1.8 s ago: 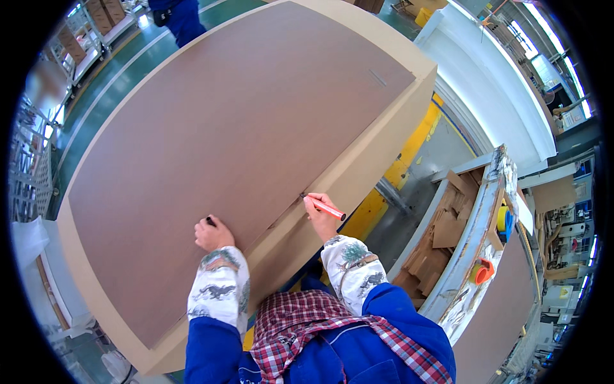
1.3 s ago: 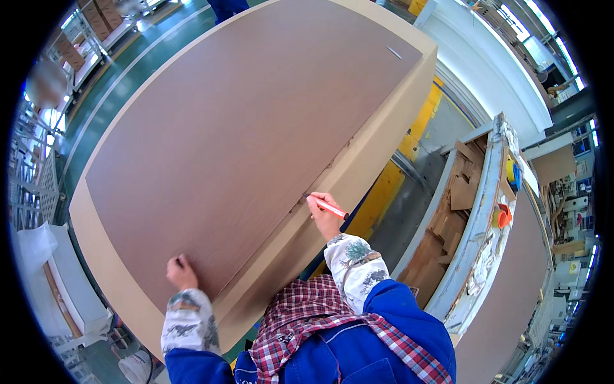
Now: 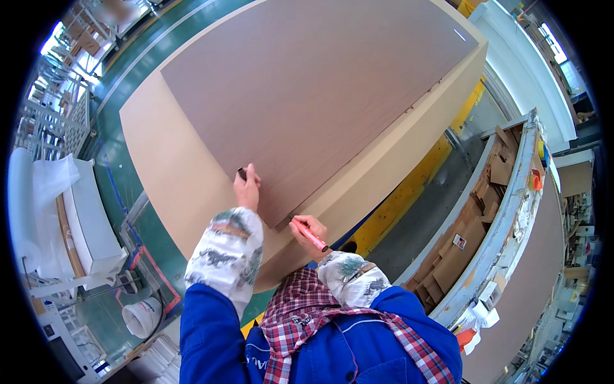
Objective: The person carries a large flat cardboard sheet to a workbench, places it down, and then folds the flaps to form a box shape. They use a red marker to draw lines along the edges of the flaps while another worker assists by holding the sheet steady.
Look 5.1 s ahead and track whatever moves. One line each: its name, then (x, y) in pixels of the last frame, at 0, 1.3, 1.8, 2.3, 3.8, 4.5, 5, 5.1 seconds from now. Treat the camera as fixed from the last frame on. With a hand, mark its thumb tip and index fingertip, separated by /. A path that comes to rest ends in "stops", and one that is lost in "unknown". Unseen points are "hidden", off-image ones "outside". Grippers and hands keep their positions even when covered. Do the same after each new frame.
red marker: (311, 236) (487, 217) (509, 146) (461, 45) (479, 31) (459, 2) outside outside
black marker cap: (243, 174) (460, 216) hidden hidden hidden (465, 9) outside outside
thin metal blade: (460, 36) (460, 36) (460, 36) (460, 36) (492, 34) (473, 6) outside outside
left hand: (250, 168)/(252, 177) (466, 225)/(460, 222) (495, 144)/(493, 141) (464, 54)/(459, 57) (488, 39)/(487, 40) (468, 9)/(468, 11) outside outside
right hand: (292, 224)/(297, 217) (488, 220)/(486, 210) (506, 137)/(504, 131) (508, 120)/(510, 116) (499, 43)/(497, 39) (468, 6)/(469, 5) outside outside

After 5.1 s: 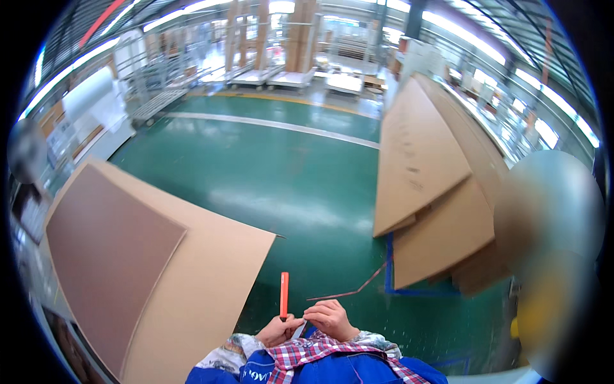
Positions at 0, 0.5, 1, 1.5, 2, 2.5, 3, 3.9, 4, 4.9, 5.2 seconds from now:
red marker: (284, 295) (255, 243) (240, 228) (178, 243) (154, 266) (155, 253) (158, 251) (157, 248) (157, 247) (158, 249) (161, 251)
thin metal blade: (299, 330) (286, 231) (281, 173) (210, 166) (166, 201) (155, 211) (152, 209) stops
left hand: (301, 317)/(291, 324) (278, 251)/(277, 258) (254, 232)/(258, 237) (189, 242)/(194, 248) (161, 271)/(155, 273) (163, 260)/(157, 261) (165, 259)/(158, 258) stops
right hand: (311, 318)/(309, 315) (309, 223)/(308, 218) (281, 176)/(282, 177) (214, 170)/(213, 171) (176, 209)/(171, 210) (163, 217)/(159, 218) (176, 219)/(172, 224) (160, 213)/(158, 214) (170, 219)/(165, 221) (197, 228)/(188, 231) (158, 211)/(155, 212)

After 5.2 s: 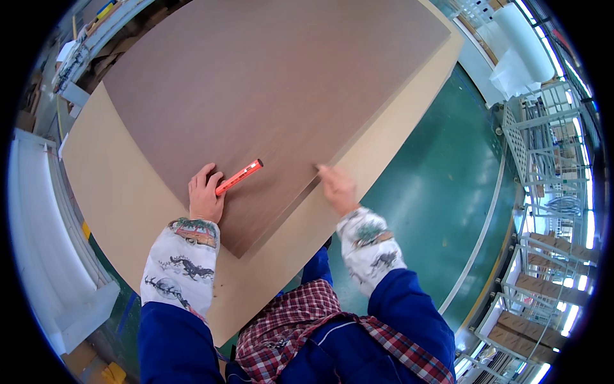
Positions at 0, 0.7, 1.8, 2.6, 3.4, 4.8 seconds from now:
red marker: (239, 177) (220, 189) (215, 196) (254, 115) (253, 114) (242, 127)
left hand: (220, 189)/(220, 175) (208, 196)/(206, 182) (204, 199)/(200, 186) (245, 129)/(242, 120) (243, 129)/(241, 120) (237, 136)/(234, 129)
right hand: (325, 174)/(322, 167) (279, 229)/(270, 217) (328, 161)/(325, 155) (315, 189)/(309, 180) (310, 199)/(303, 192) (343, 161)/(339, 155)

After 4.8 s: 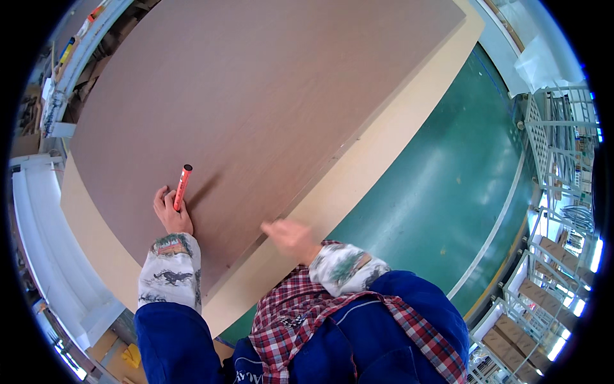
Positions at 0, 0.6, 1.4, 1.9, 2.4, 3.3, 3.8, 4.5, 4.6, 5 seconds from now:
red marker: (182, 187) (252, 98) (270, 93) (268, 94) (269, 96) (268, 96) (311, 57) (304, 65) (302, 67) (294, 70)
thin metal blade: hidden hidden (278, 198) (414, 68) hidden hidden hidden (399, 82) (421, 62) (419, 64)
left hand: (179, 199)/(175, 192) (239, 123)/(235, 120) (257, 112)/(255, 106) (256, 111)/(253, 106) (256, 114)/(253, 108) (255, 114)/(252, 108) (293, 74)/(290, 67) (289, 78)/(287, 71) (287, 79)/(286, 73) (281, 81)/(280, 76)
right hand: (278, 227)/(272, 221) (314, 181)/(309, 172) (302, 199)/(294, 188) (411, 75)/(411, 73) (327, 178)/(318, 169) (302, 209)/(294, 199) (382, 119)/(381, 107) (404, 89)/(403, 82) (424, 69)/(423, 65) (408, 79)/(408, 73)

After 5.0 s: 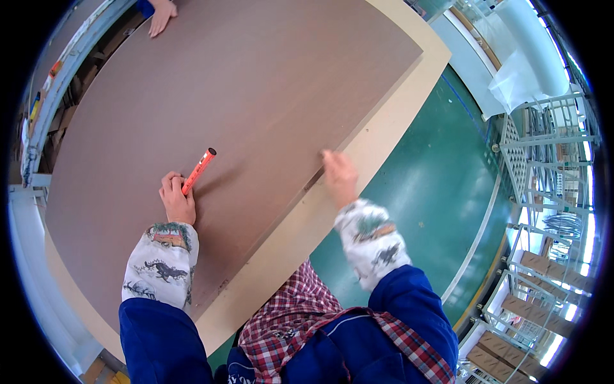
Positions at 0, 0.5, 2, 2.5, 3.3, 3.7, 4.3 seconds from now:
red marker: (199, 172) (193, 178) (233, 118) (277, 88) (283, 92) (279, 93) (316, 57)
thin metal blade: (343, 138) (339, 140) hidden (397, 78) (387, 92) (278, 229) (403, 72)
left hand: (186, 187)/(184, 182) (183, 191)/(180, 185) (220, 135)/(217, 130) (262, 102)/(260, 96) (267, 102)/(264, 98) (264, 103)/(261, 99) (303, 68)/(302, 63)
right hand: (326, 163)/(326, 155) (345, 149)/(342, 144) (303, 198)/(295, 186) (400, 88)/(399, 83) (384, 104)/(382, 99) (303, 227)/(290, 216) (408, 78)/(406, 74)

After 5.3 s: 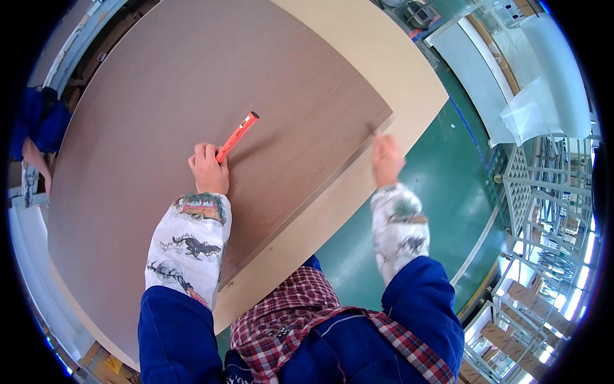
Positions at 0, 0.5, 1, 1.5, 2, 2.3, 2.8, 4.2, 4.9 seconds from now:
red marker: (237, 136) (233, 140) (225, 147) (218, 151) (219, 148) (218, 148) (220, 149) stops
thin metal blade: (372, 131) (389, 120) (404, 111) hidden hidden hidden hidden hidden (276, 129)
left hand: (222, 154)/(218, 150) (219, 155)/(215, 151) (214, 161)/(210, 157) stops
right hand: (374, 143)/(374, 137) (268, 262)/(256, 252) (396, 125)/(394, 119) (374, 134)/(374, 132) (351, 157)/(350, 148) (319, 193)/(315, 179) (335, 173)/(331, 164) (372, 138)/(369, 130) (321, 148)/(328, 122)

